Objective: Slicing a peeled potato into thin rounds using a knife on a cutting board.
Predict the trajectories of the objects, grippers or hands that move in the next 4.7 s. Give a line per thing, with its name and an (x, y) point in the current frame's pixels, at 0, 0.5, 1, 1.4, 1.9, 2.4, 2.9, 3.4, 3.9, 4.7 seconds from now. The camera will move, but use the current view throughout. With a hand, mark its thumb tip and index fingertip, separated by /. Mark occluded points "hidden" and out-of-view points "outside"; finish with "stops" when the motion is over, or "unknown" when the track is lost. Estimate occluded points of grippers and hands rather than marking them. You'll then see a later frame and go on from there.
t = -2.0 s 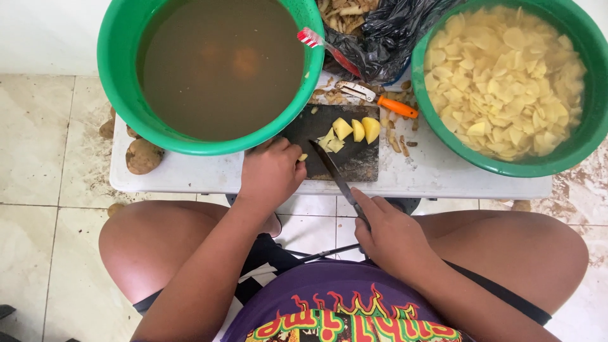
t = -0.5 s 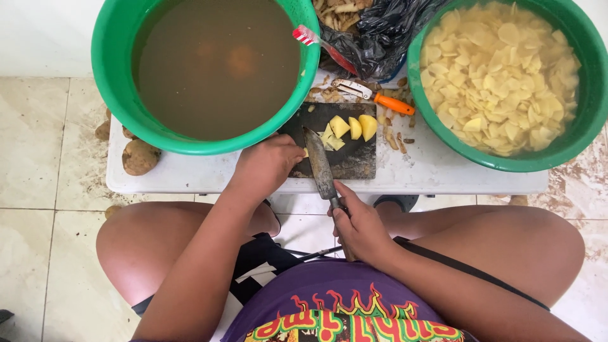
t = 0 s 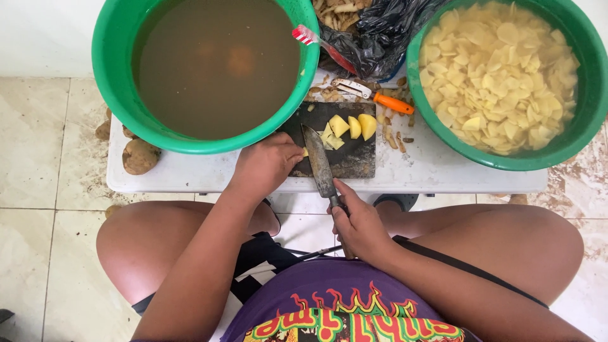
kitchen knife: (327, 189) (327, 190) (327, 188) (324, 191) (323, 194) (336, 185) (348, 172) (366, 172) (366, 172) (375, 180)
bunch of thin potato slices: (331, 139) (331, 139) (331, 139) (331, 139) (331, 139) (331, 139) (326, 142) (327, 141) (326, 144) (323, 152)
left hand: (301, 157)/(302, 155) (301, 157)/(301, 155) (301, 157)/(301, 156) (301, 156)/(301, 156) (301, 157)/(301, 153) (302, 163)/(302, 146) (306, 161)/(307, 152) (304, 155)/(307, 147) (311, 156)/(314, 142) (317, 164)/(325, 132)
right hand: (338, 208)/(337, 178) (338, 209)/(337, 181) (339, 209)/(338, 179) (336, 212)/(335, 183) (333, 216)/(332, 185) (348, 213)/(345, 182) (366, 205)/(360, 177) (389, 206)/(381, 181) (389, 209)/(380, 184) (403, 216)/(388, 183)

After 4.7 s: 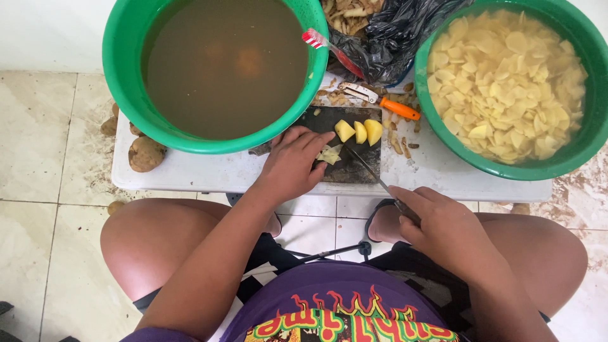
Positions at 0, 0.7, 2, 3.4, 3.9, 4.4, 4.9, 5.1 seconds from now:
kitchen knife: (380, 183) (367, 197) (379, 187) (545, 130) (552, 133) (546, 110) (439, 136) (423, 138)
bunch of thin potato slices: (329, 154) (324, 156) (330, 154) (523, 69) hidden hidden hidden hidden
peeled potato wedge: (344, 130) (344, 130) (344, 130) hidden hidden (361, 129) (339, 140) (347, 158)
left hand: (322, 166)/(331, 135) (314, 162)/(322, 139) (318, 165)/(325, 145) (444, 71)/(465, 83) (474, 93)/(491, 82) (358, 134)/(368, 118) (340, 155)/(342, 123) (355, 177)/(342, 147)
right hand: (407, 221)/(393, 187) (390, 223)/(377, 195) (405, 201)/(392, 182) (570, 167)/(560, 128) (579, 166)/(569, 130) (548, 158)/(545, 120) (449, 169)/(448, 136) (434, 172)/(435, 140)

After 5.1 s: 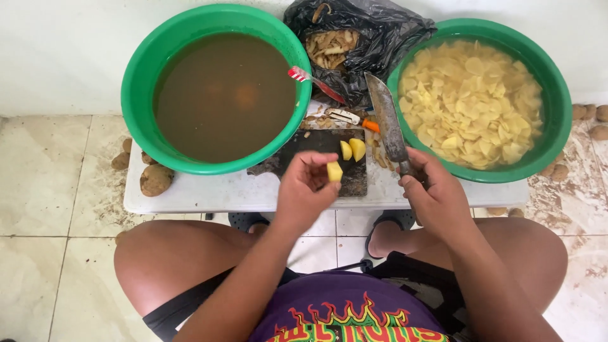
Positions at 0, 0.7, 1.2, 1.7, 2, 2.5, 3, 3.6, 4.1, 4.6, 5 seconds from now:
kitchen knife: (397, 150) (366, 174) (340, 178) (342, 183) (341, 182) (341, 185) (342, 187) stops
peeled potato wedge: (333, 172) (318, 172) (321, 166) stops
left hand: (341, 187)/(327, 162) (316, 183)/(315, 159) (322, 172)/(323, 164) (322, 170)/(322, 166) stops
right hand: (409, 179)/(408, 151) (372, 206)/(372, 179) (350, 204)/(346, 183) (352, 205)/(345, 185) (352, 206)/(346, 186) (352, 208)/(345, 188) (352, 211)/(346, 193) (349, 211)/(345, 193) (352, 217)/(348, 198) (356, 218)/(350, 199) (356, 221)/(350, 200)

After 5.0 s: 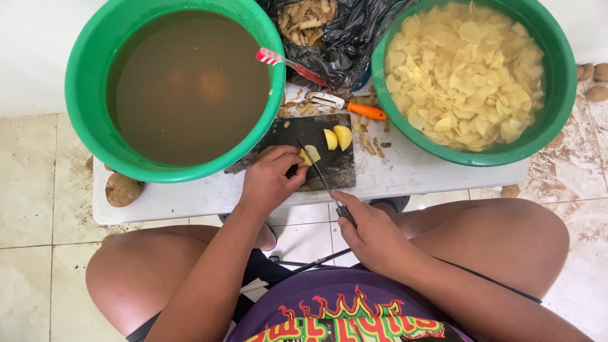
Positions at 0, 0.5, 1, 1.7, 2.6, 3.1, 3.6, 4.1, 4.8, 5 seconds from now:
kitchen knife: (327, 186) (327, 187) (326, 187) (327, 191) (324, 188) (334, 197) (324, 186) stops
right hand: (344, 219)/(337, 195) (346, 216)/(338, 195) (345, 219)/(337, 195) (339, 227)/(333, 197) (336, 218)/(332, 197) (346, 223)/(351, 220) (342, 220)/(342, 204) stops

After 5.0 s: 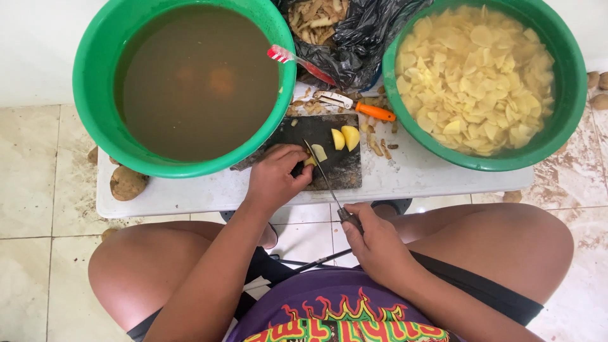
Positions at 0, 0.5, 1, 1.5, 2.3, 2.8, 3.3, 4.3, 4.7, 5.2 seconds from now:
left hand: (307, 163)/(308, 156) (307, 162)/(308, 157) (307, 162)/(308, 158) (307, 164)/(307, 159) (306, 164)/(307, 157) (312, 162)/(308, 158) (306, 162)/(307, 159) (307, 168)/(313, 146) (307, 169)/(309, 151) (307, 171)/(315, 145)

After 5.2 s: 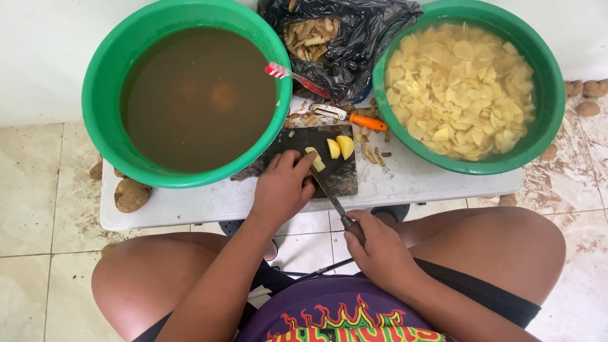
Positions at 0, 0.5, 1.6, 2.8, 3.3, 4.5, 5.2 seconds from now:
kitchen knife: (335, 202) (345, 195) (330, 202) (337, 206) (348, 195) (338, 203) (332, 204)
left hand: (306, 179)/(313, 155) (306, 178)/(303, 158) (304, 175)/(305, 166) (304, 177)/(306, 154) (306, 173)/(302, 164) (305, 176)/(299, 163) (303, 174)/(303, 167)
right hand: (348, 237)/(349, 216) (362, 220)/(354, 210) (346, 235)/(345, 219) (358, 223)/(349, 222) (370, 217)/(357, 206) (358, 229)/(352, 221) (348, 234)/(346, 220)

